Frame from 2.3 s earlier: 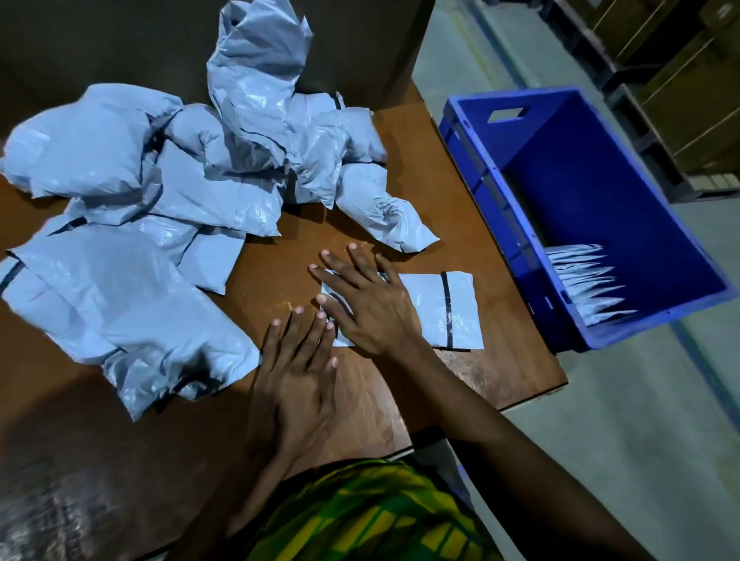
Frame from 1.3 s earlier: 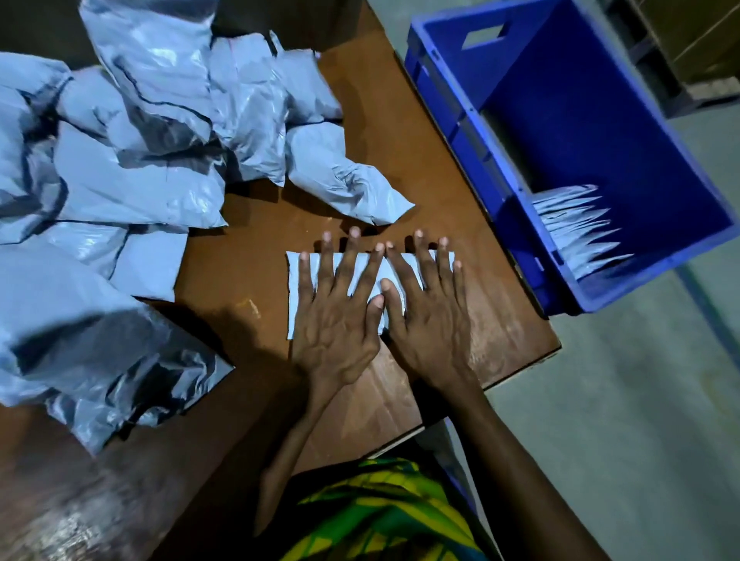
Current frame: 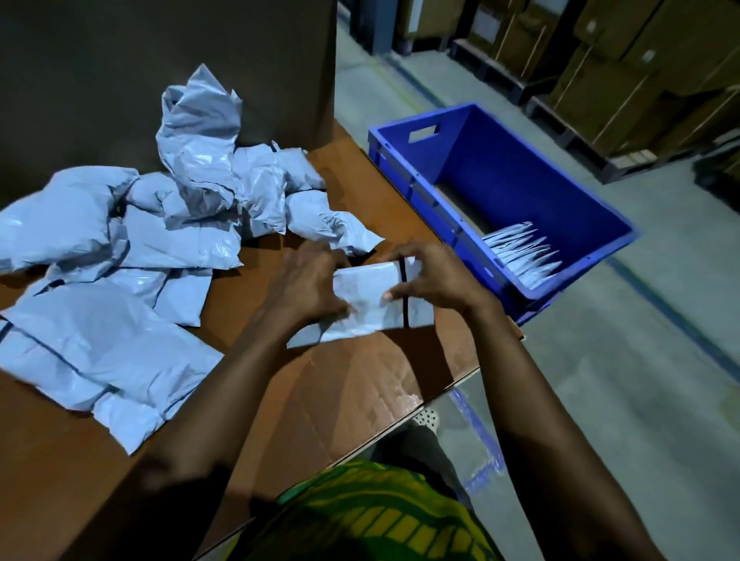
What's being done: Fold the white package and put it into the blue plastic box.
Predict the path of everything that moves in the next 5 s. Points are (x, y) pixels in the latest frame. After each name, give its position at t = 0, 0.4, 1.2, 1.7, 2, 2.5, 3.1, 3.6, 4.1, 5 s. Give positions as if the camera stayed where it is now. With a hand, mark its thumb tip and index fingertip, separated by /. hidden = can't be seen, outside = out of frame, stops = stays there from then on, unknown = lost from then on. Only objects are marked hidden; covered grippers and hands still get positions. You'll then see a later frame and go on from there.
flat white plastic package with black stripe: (364, 300) (350, 309) (351, 314) (351, 311) (351, 313) (343, 316) (342, 314) (341, 313) (343, 314) (347, 320)
left hand: (349, 307)/(345, 269) (323, 367)/(337, 332) (342, 319)/(336, 280) (343, 309)/(339, 273) (311, 330)/(282, 294) (273, 344)/(240, 317) (277, 341)/(259, 308) (241, 317)/(257, 299) (254, 309)/(262, 299) (267, 320)/(266, 311)
right hand: (385, 298)/(380, 263) (375, 336)/(383, 321) (357, 310)/(359, 281) (354, 300)/(356, 274) (353, 308)/(364, 278) (285, 317)/(278, 290) (312, 313)/(311, 293) (271, 355)/(278, 341) (275, 353)/(286, 347) (296, 336)/(304, 334)

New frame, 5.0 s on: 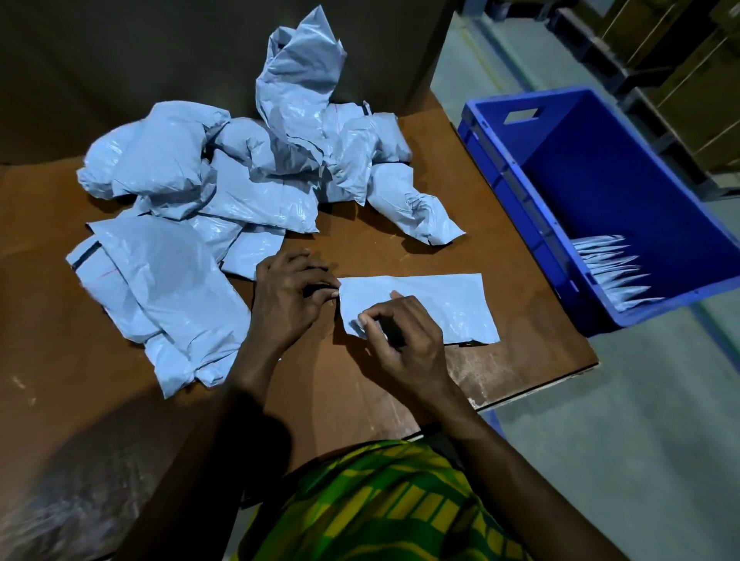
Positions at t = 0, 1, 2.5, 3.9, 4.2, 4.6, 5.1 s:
flat white plastic package with black stripe: (416, 308) (415, 308) (403, 314) (411, 320) stops
left hand: (333, 290)/(334, 281) (292, 276)/(306, 273) (394, 310)/(388, 273) (407, 373)/(424, 338) (382, 366)/(387, 337) (355, 384)/(377, 345) (419, 321)/(412, 275)
right hand: (366, 315)/(373, 314) (357, 334)/(363, 328) (407, 308)/(419, 273) (428, 290)/(442, 303) (404, 308)/(405, 306) (359, 315)/(356, 309) (436, 313)/(438, 281)

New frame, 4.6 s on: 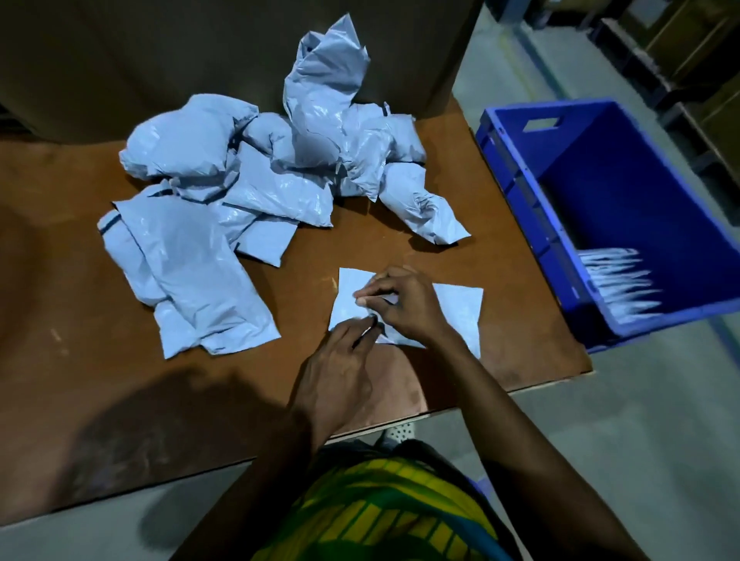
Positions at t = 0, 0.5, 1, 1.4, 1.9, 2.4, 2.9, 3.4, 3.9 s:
flat white plastic package with black stripe: (407, 312) (404, 310) (406, 308) (404, 310) (429, 263) (411, 295) stops
left hand: (350, 365)/(375, 331) (417, 312)/(414, 268) (412, 306)/(408, 267) (398, 314)/(387, 265) (380, 266)/(396, 253) (395, 287)/(409, 260) (396, 291)/(396, 252) (395, 286)/(395, 250) (382, 332)/(393, 298)
right hand: (360, 301)/(358, 296) (433, 305)/(438, 276) (428, 303)/(433, 276) (426, 307)/(434, 279) (464, 277)/(457, 256) (422, 286)/(426, 271) (411, 292)/(428, 268) (410, 290)/(428, 263) (426, 326)/(429, 315)

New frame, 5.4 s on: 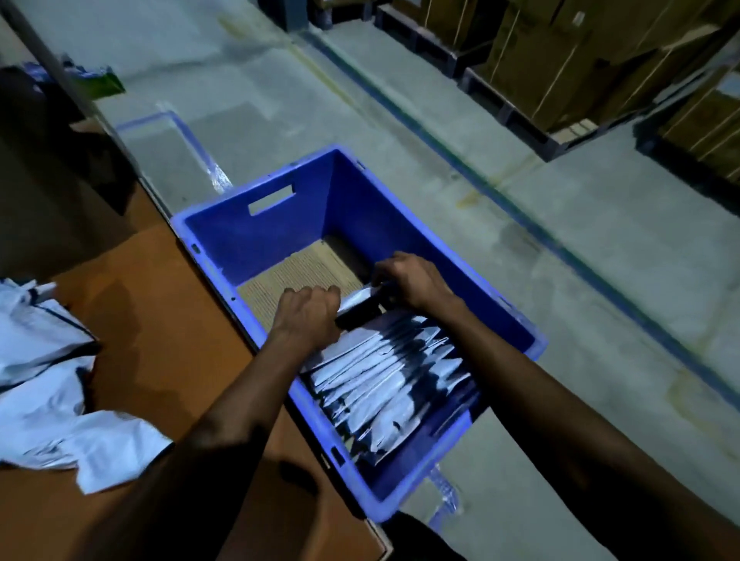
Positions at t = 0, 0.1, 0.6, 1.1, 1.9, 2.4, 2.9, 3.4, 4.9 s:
flat white plastic package with black stripe: (357, 304) (355, 307) (360, 329) (365, 322) (361, 331) stops
white plastic package with black stripe: (92, 445) (92, 445) (92, 445) (92, 445) (92, 445) (61, 469) (146, 525) (182, 485) (195, 469)
left hand: (330, 318)/(328, 295) (330, 325)/(327, 303) (337, 347)/(342, 327) (349, 332)/(344, 312) (128, 451)/(164, 424) outside outside outside/(128, 529) (130, 510)/(148, 440)
right hand: (384, 294)/(376, 282) (381, 301)/(375, 289) (378, 328)/(364, 317) (369, 320)/(360, 310) (241, 395)/(242, 379) outside/(22, 490) outside outside/(147, 537) (149, 492)/(174, 434)

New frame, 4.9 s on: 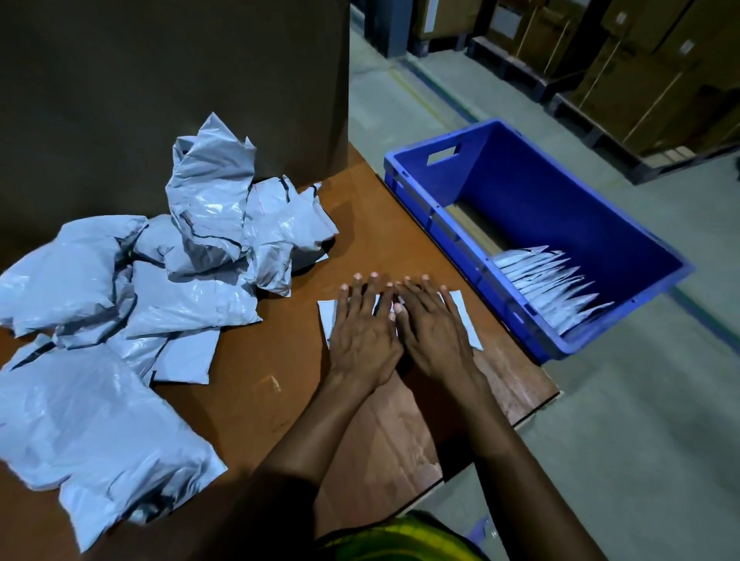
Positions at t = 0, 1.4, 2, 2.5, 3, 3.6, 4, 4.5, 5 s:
white plastic package with black stripe: (399, 324) (396, 333) (398, 321) (379, 293) (380, 291) (367, 303) (363, 302) (373, 316) (376, 323)
left hand: (393, 313)/(388, 285) (386, 339)/(387, 302) (326, 328)/(326, 313) (351, 325)/(365, 297) (349, 325)/(364, 297) (349, 355)/(356, 326) (338, 334)/(333, 306) (330, 346)/(342, 310) (348, 348)/(340, 320)
right hand: (402, 307)/(402, 285) (402, 331)/(414, 298) (357, 356)/(358, 350) (356, 363)/(371, 367) (362, 361)/(366, 368) (386, 342)/(379, 328) (358, 333)/(363, 298) (375, 334)/(374, 326) (372, 348)/(364, 320)

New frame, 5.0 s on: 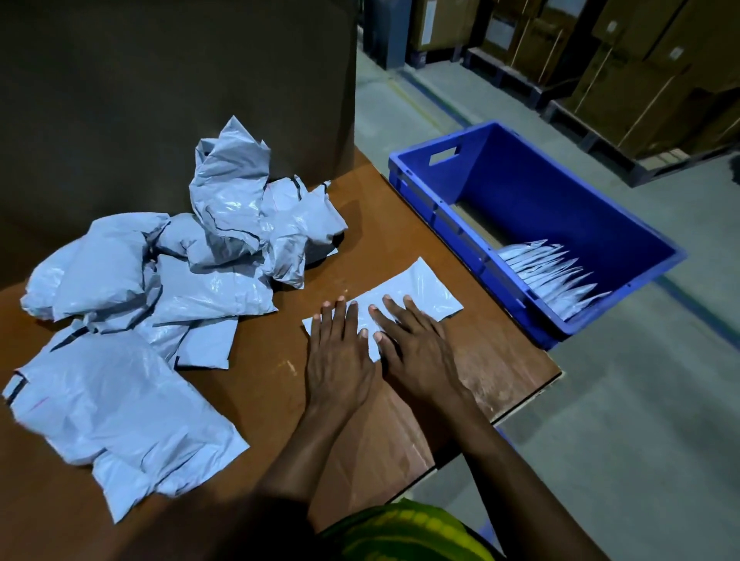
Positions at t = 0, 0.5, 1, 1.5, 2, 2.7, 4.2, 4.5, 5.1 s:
left hand: (361, 334)/(352, 309) (372, 324)/(346, 289) (373, 320)/(350, 286) (370, 328)/(351, 294) (377, 328)/(359, 292) (333, 352)/(350, 316) (343, 318)/(330, 290) (321, 328)/(307, 296) (351, 311)/(333, 285)
right hand: (383, 334)/(375, 308) (383, 310)/(369, 282) (381, 311)/(374, 279) (382, 320)/(374, 287) (383, 314)/(374, 284) (421, 330)/(412, 310) (381, 315)/(384, 287) (338, 313)/(336, 287) (370, 300)/(363, 291)

